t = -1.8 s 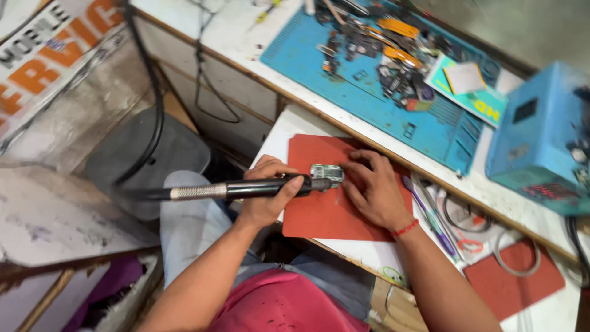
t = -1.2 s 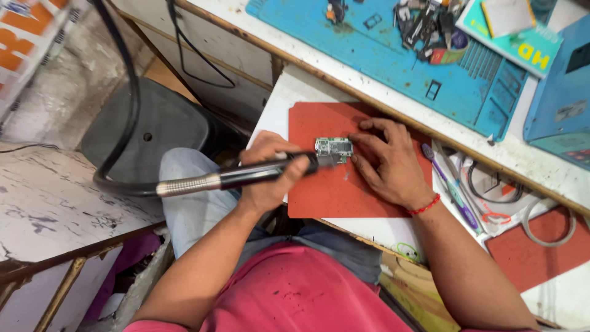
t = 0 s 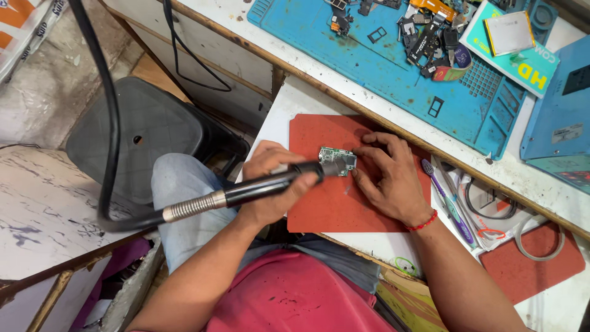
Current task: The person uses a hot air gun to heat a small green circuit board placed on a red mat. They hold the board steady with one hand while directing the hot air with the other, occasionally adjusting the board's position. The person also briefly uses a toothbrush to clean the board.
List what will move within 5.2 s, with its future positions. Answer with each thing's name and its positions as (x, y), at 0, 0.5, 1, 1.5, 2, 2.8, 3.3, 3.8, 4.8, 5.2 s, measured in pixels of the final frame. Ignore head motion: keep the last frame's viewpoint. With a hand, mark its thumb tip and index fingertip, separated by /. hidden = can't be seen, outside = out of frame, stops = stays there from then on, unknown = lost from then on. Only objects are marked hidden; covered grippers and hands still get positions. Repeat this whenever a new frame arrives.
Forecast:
black hot air gun: (258, 187) (260, 185) (266, 187) (265, 188) (261, 187) (258, 187) (265, 190) (263, 187) (274, 190) (258, 182)
left hand: (315, 182)/(303, 164) (318, 181)/(304, 165) (323, 188)/(307, 163) (324, 193)/(312, 165) (320, 188)/(309, 160) (315, 182)/(304, 164) (322, 192)/(311, 170) (318, 191)/(307, 173) (328, 189)/(315, 172) (315, 174)/(302, 160)

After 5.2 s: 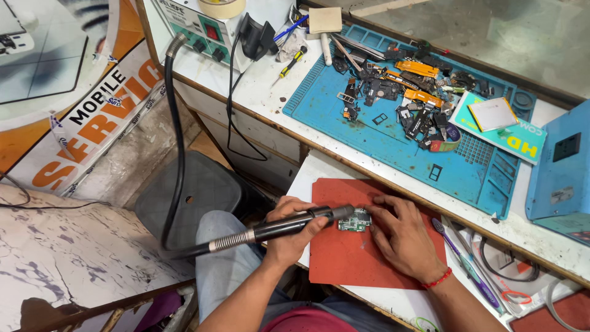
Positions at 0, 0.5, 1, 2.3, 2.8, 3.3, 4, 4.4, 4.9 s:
left hand: (327, 222)/(317, 211) (323, 217)/(313, 207) (325, 224)/(317, 211) (327, 226)/(316, 213) (322, 220)/(309, 206) (319, 218)/(308, 203) (320, 218)/(309, 205) (316, 216)/(304, 204) (316, 216)/(303, 204)

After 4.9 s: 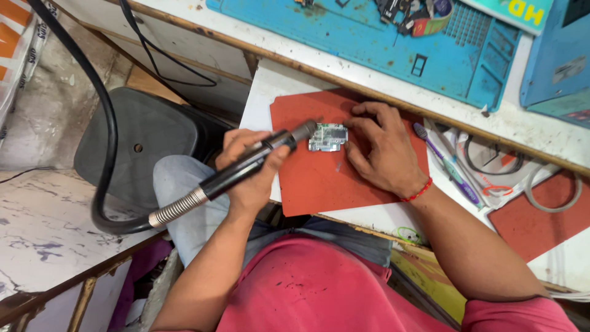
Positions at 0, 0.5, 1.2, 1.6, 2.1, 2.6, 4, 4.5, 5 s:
black hot air gun: (232, 173) (237, 171) (241, 172) (246, 177) (248, 177) (245, 175) (243, 175) (248, 177) (255, 177)
left hand: (286, 148)/(268, 136) (293, 152)/(278, 137) (297, 156)/(283, 141) (303, 165)/(289, 149) (307, 169)/(292, 151) (303, 163)/(288, 145) (300, 158)/(284, 143) (306, 164)/(291, 150) (314, 173)/(298, 149)

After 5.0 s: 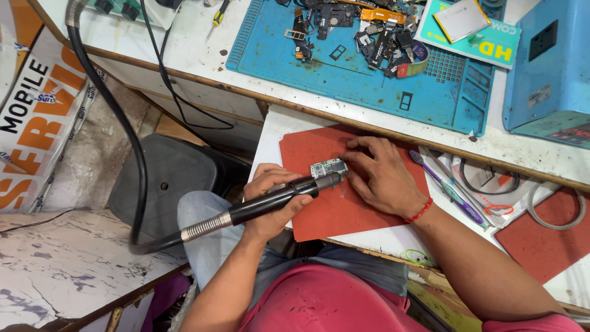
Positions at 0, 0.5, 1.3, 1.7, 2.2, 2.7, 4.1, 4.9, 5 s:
black hot air gun: (261, 206) (249, 202) (229, 190) (222, 200) (236, 203) (245, 213) (247, 211) (242, 209) (252, 211)
small green circuit board: (328, 169) (330, 173) (333, 174) (331, 176) (337, 174) (339, 175) (332, 181) stops
left hand: (314, 200)/(299, 180) (298, 181)/(287, 174) (284, 177)/(276, 169) (274, 182)/(268, 174) (293, 192)/(280, 179) (295, 195)/(281, 183) (295, 192)/(293, 184) (296, 193)/(291, 188) (300, 191)/(294, 185)
right hand: (351, 175)/(345, 157) (349, 176)/(344, 156) (342, 190)/(335, 160) (347, 188)/(337, 163) (350, 186)/(342, 161) (354, 188)/(346, 162) (353, 185)/(349, 165) (354, 189)/(351, 172) (354, 187)/(350, 170)

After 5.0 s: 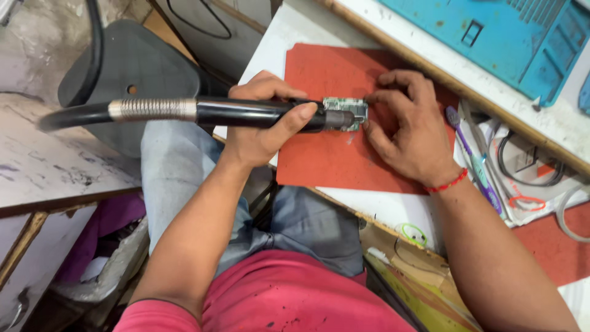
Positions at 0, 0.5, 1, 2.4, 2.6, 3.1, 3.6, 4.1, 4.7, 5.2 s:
black hot air gun: (235, 113) (229, 114) (230, 108) (239, 113) (231, 105) (234, 123) (236, 124) (235, 123) (253, 124) (236, 123)
left hand: (306, 99)/(299, 94) (307, 103)/(296, 92) (314, 111)/(301, 96) (317, 112)/(304, 90) (317, 110)/(301, 89) (309, 121)/(297, 108) (308, 115)/(298, 100) (307, 114)/(296, 102) (316, 119)/(308, 107) (309, 108)/(295, 97)

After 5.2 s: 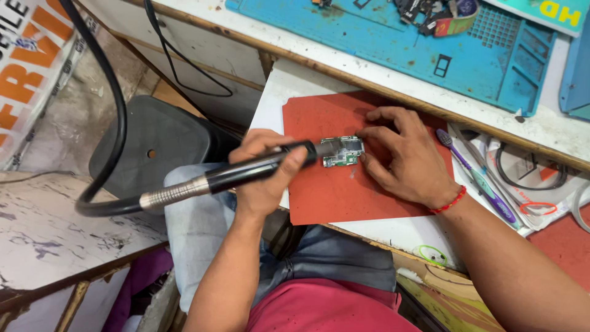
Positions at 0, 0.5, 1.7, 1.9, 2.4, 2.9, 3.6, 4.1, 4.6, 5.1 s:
black hot air gun: (242, 172) (235, 174) (238, 171) (236, 168) (246, 180) (242, 180) (246, 175) (231, 185) (237, 180) (228, 170)
left hand: (304, 150)/(291, 140) (299, 153)/(289, 144) (307, 159)/(294, 145) (304, 160)/(293, 150) (311, 167)/(298, 151) (302, 156)/(292, 146) (304, 158)/(295, 147) (285, 153)/(282, 152) (297, 154)/(289, 148) (293, 154)/(285, 152)

